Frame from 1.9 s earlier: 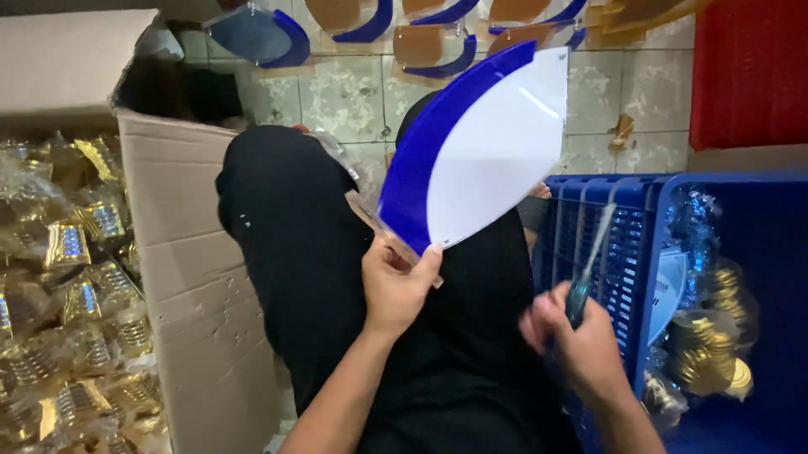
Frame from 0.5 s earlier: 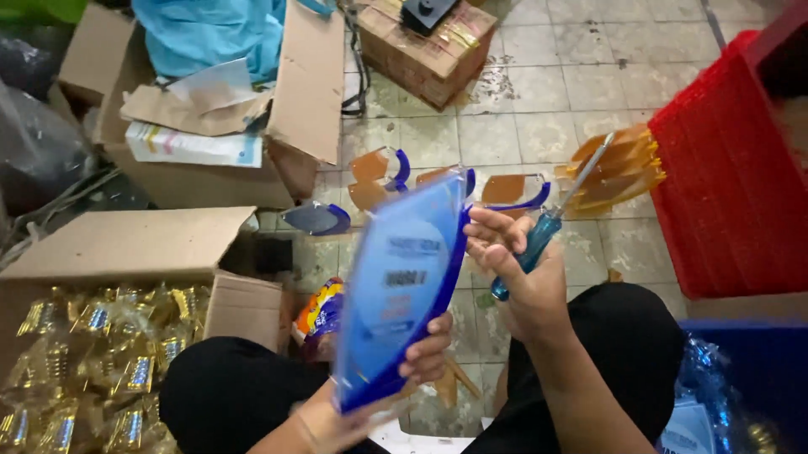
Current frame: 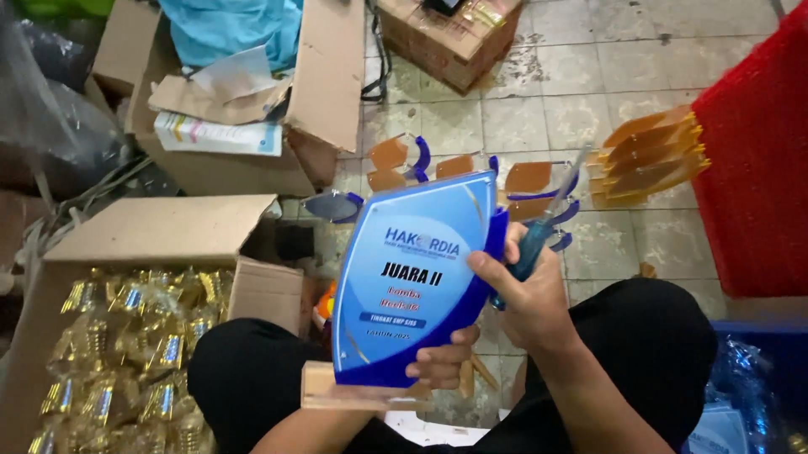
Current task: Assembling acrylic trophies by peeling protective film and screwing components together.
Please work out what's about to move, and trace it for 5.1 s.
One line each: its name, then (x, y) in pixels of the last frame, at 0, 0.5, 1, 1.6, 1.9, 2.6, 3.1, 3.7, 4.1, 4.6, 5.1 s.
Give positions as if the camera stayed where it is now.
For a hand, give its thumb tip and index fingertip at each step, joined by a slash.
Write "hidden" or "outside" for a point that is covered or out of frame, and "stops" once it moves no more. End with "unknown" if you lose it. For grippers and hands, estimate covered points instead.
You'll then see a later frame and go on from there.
blue and white acrylic trophy: (414, 288) (441, 269) (448, 266) (442, 253) (446, 258) (436, 241) (413, 228) (344, 190) (351, 193) (362, 199) (402, 227)
teal-handled screwdriver: (543, 224) (560, 218) (573, 215) (557, 203) (564, 202) (555, 203) (508, 229) (426, 363) (425, 359) (425, 356) (424, 352)
left hand: (403, 275)/(435, 287) (385, 267)/(414, 273) (379, 267)/(390, 261) (407, 311)/(414, 299) (419, 321)/(429, 299) (433, 330)/(440, 296) (423, 324)/(426, 291) (373, 284)/(380, 260) (362, 278)/(378, 267) (372, 292)/(389, 275) (408, 327)/(420, 298)
right hand: (466, 252)/(512, 265) (482, 240)/(528, 259) (495, 239)/(539, 257) (487, 229)/(527, 243) (491, 227)/(534, 243) (488, 233)/(526, 242) (497, 228)/(495, 260) (431, 373)/(434, 363) (416, 336)/(411, 328) (412, 169)/(383, 176) (435, 114)/(415, 117)

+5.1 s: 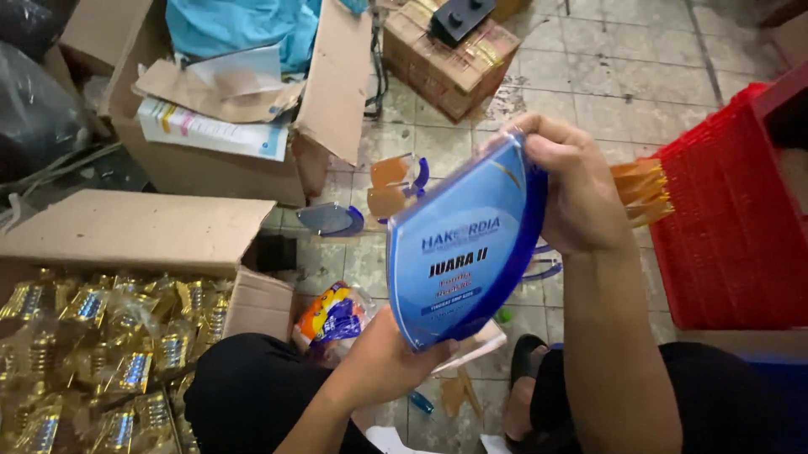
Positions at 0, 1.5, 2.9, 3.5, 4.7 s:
blue and white acrylic trophy: (465, 250) (241, 244) (270, 196) (244, 199) (409, 207)
left hand: (451, 350)/(464, 321) (314, 241)/(304, 231) (314, 231)/(307, 217) (310, 245)/(297, 238) (370, 269)/(381, 225)
right hand: (528, 145)/(502, 144) (429, 257)/(422, 260) (404, 277)/(403, 274) (407, 273)/(405, 273) (449, 303)/(439, 296)

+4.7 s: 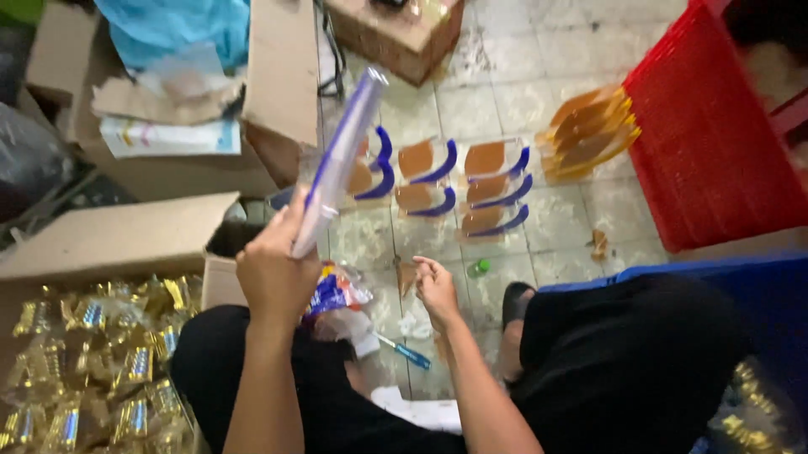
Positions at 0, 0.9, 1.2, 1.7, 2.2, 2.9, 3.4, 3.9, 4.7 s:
blue and white acrylic trophy: (335, 170) (428, 296) (424, 308) (438, 366) (427, 357) (415, 348) (419, 366) (427, 371) (413, 390)
small silver screw: hidden hidden hidden hidden hidden (503, 277) (494, 312) (488, 320) (476, 336)
left hand: (309, 237)/(308, 191) (326, 298)/(336, 261) (339, 324)/(346, 286) (385, 369)/(361, 298) (399, 383)/(399, 372) (392, 387)/(392, 374) (399, 402)/(397, 406) (410, 409)/(404, 409) (396, 439)/(381, 414)
right hand: (422, 266)/(413, 261) (503, 309)/(469, 286) (505, 313)/(475, 289) (504, 320)/(484, 301) (475, 297)/(461, 300) (507, 277)/(493, 269) (498, 316)/(501, 304) (481, 321)/(489, 308) (476, 353)/(471, 350)

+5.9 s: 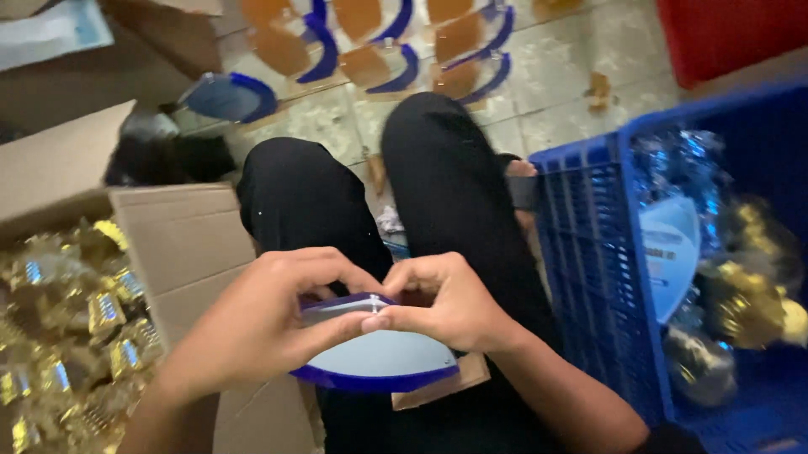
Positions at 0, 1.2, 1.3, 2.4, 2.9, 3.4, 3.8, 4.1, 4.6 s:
blue and white acrylic trophy: (379, 354) (261, 344) (258, 345) (410, 362) (417, 365) (407, 357) (412, 352) stops
teal-handled screwdriver: hidden (384, 238) (383, 231) (503, 289) (475, 295) (472, 289) (471, 270) (486, 248) (465, 262)
small silver screw: (375, 305) (236, 335) (236, 335) hidden hidden (394, 288) (393, 282) (393, 282) (373, 280)
left hand: (367, 325)/(369, 304) (223, 348)/(227, 331) (222, 348)/(226, 331) (396, 299)/(403, 285) (389, 293)/(397, 281) (373, 293)/(385, 281) (368, 322)/(376, 284) (363, 317)/(372, 305) (359, 311)/(370, 280)
right hand: (377, 325)/(383, 313) (393, 245)/(396, 235) (388, 240)/(394, 231) (453, 326)/(463, 335) (445, 321)/(454, 326) (439, 316)/(445, 324) (452, 307)/(439, 288) (516, 286)/(480, 208) (528, 290)/(476, 251)

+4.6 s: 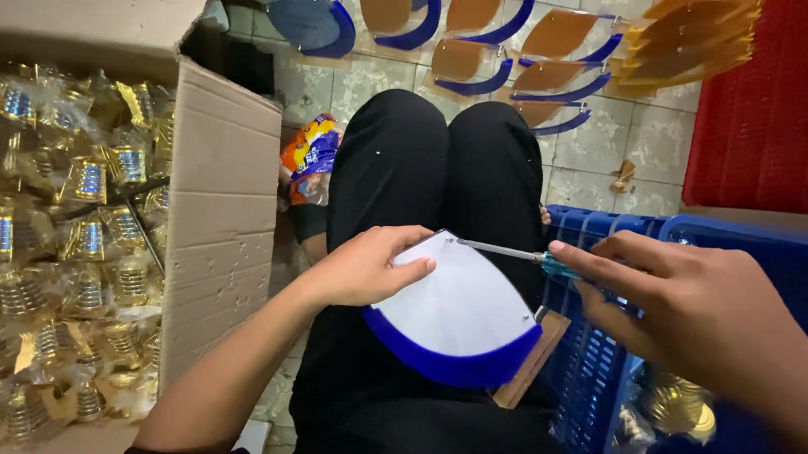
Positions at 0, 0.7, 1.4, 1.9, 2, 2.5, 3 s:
right hand: (591, 301)/(559, 250) (577, 297)/(541, 247) (579, 297)/(547, 239) (588, 298)/(542, 247) stops

